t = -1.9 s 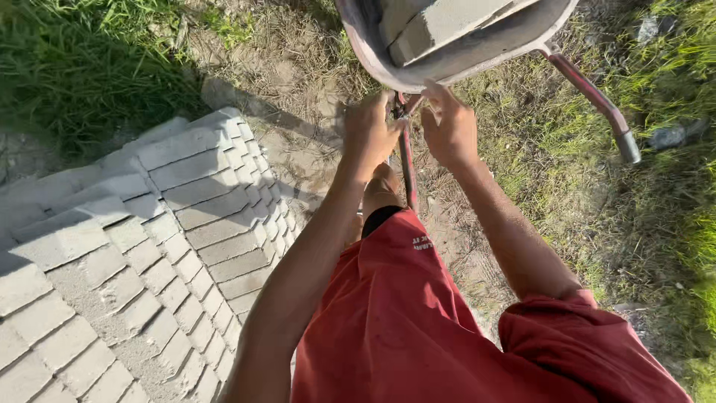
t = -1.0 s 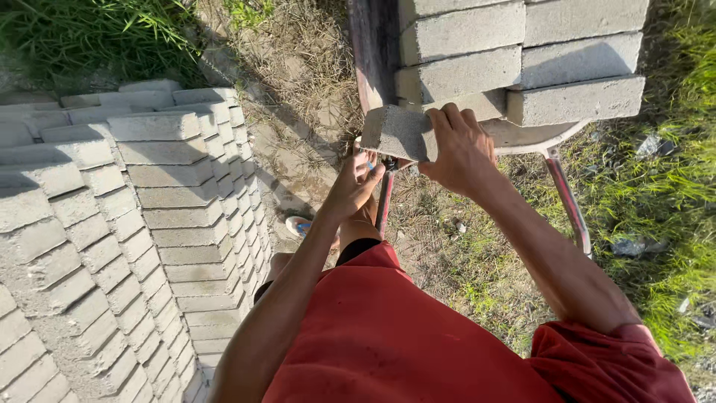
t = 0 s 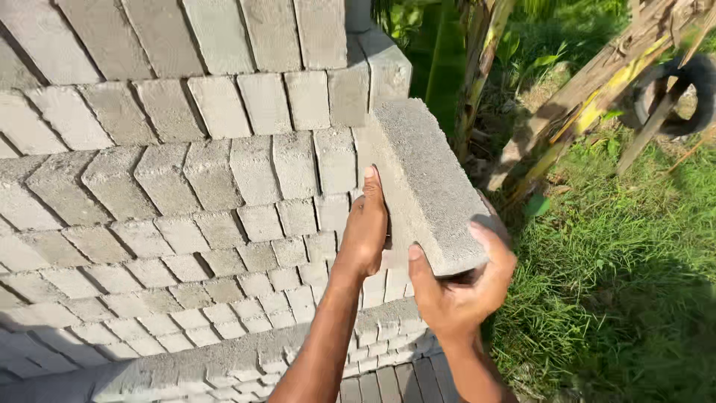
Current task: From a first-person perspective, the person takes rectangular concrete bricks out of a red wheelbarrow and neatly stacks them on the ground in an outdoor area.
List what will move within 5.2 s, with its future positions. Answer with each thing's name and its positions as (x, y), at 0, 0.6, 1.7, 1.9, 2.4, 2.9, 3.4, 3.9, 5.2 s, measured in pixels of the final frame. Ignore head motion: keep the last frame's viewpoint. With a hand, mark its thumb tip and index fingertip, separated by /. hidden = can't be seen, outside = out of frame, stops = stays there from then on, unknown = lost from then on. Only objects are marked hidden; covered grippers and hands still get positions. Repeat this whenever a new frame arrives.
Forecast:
gray concrete brick: (427, 185) (350, 9) hidden hidden hidden hidden hidden hidden hidden
left hand: (369, 169)/(390, 212) (322, 76)/(320, 71) outside outside outside outside outside outside outside
right hand: (421, 249)/(476, 230) (335, 34)/(365, 1) outside outside outside outside outside outside outside

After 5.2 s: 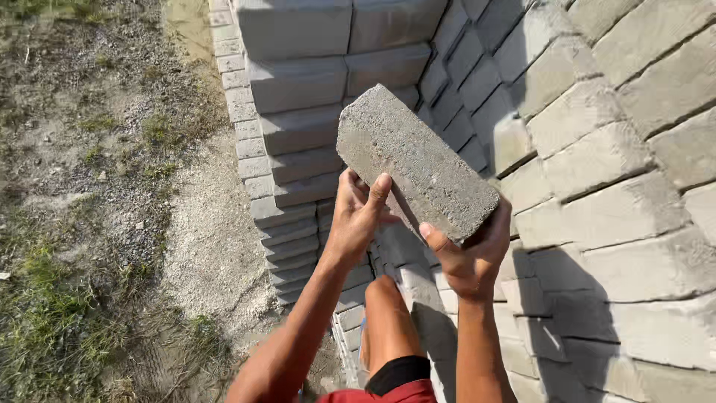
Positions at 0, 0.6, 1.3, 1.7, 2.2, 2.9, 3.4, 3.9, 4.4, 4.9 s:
gray concrete brick: (416, 166) outside outside outside outside stops
left hand: (381, 180)/(374, 174) outside outside outside outside (145, 201)/(147, 184) outside outside outside outside
right hand: (421, 224)/(472, 189) outside outside outside outside (242, 174)/(233, 170) outside outside outside outside

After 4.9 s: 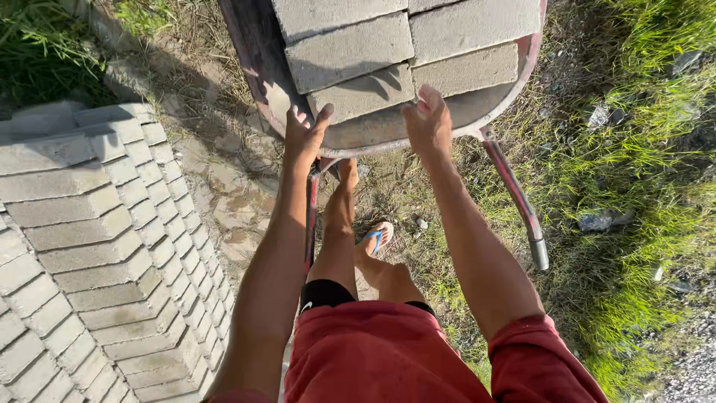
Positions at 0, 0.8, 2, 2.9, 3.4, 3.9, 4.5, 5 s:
gray concrete brick: (360, 94) (332, 160) outside outside outside outside hidden hidden
left hand: (329, 104)/(293, 106) (284, 185)/(265, 179) outside outside outside outside outside outside
right hand: (410, 108)/(425, 86) (383, 171)/(373, 105) outside outside outside outside outside outside

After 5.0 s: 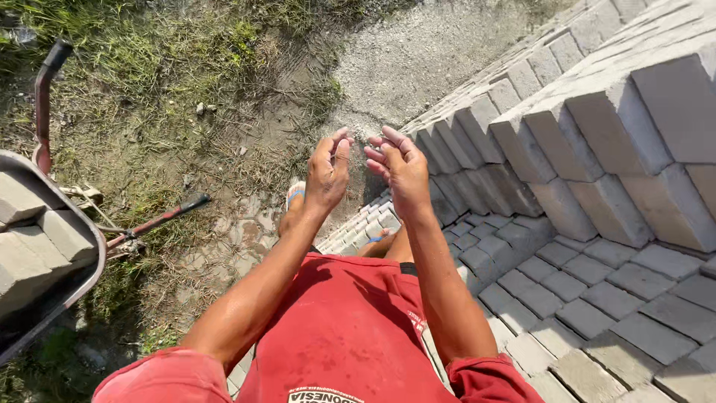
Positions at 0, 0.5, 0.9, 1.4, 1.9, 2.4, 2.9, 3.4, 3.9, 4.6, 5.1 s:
gray concrete brick: (17, 199) (17, 199) (17, 199) (17, 199) outside outside (270, 304) (484, 311) outside hidden hidden
left hand: (344, 140)/(348, 133) (105, 191)/(110, 185) (13, 235)/(28, 232) (8, 203)/(38, 211) outside/(39, 209) (23, 297)/(60, 287) (299, 286)/(333, 278) (475, 290)/(526, 253) outside unknown
right hand: (383, 147)/(383, 129) (114, 160)/(111, 151) outside outside outside outside (238, 304)/(251, 342) (460, 344)/(504, 362) outside unknown

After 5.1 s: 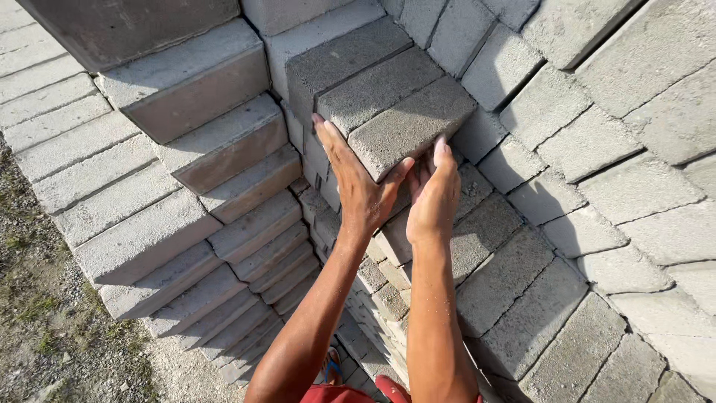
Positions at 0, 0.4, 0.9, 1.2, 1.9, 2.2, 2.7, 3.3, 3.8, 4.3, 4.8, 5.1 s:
gray concrete brick: (412, 127) (389, 167) hidden hidden hidden hidden hidden hidden hidden hidden hidden hidden
left hand: (412, 161)/(323, 119) (306, 268)/(272, 243) outside outside outside outside outside outside outside outside outside outside
right hand: (443, 142)/(441, 132) (359, 261)/(366, 233) outside outside outside outside outside outside outside outside outside outside

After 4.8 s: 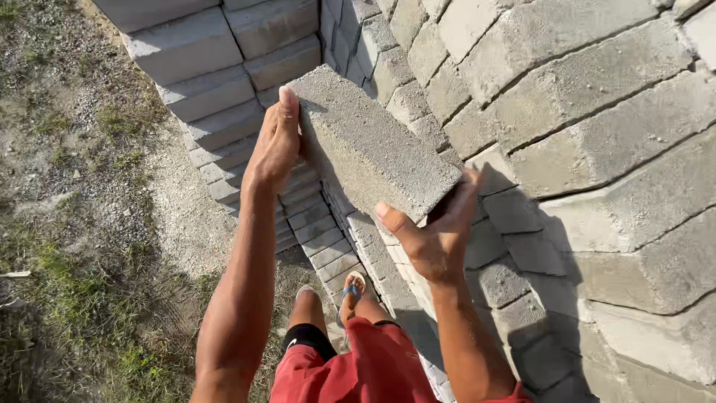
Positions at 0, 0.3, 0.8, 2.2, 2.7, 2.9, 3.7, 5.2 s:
gray concrete brick: (375, 146) (402, 19) outside hidden hidden hidden hidden hidden
left hand: (285, 89)/(293, 136) outside/(294, 26) outside (210, 239)/(202, 217) outside outside outside outside
right hand: (384, 209)/(436, 169) (444, 84)/(502, 26) outside (235, 193)/(230, 185) outside outside outside outside

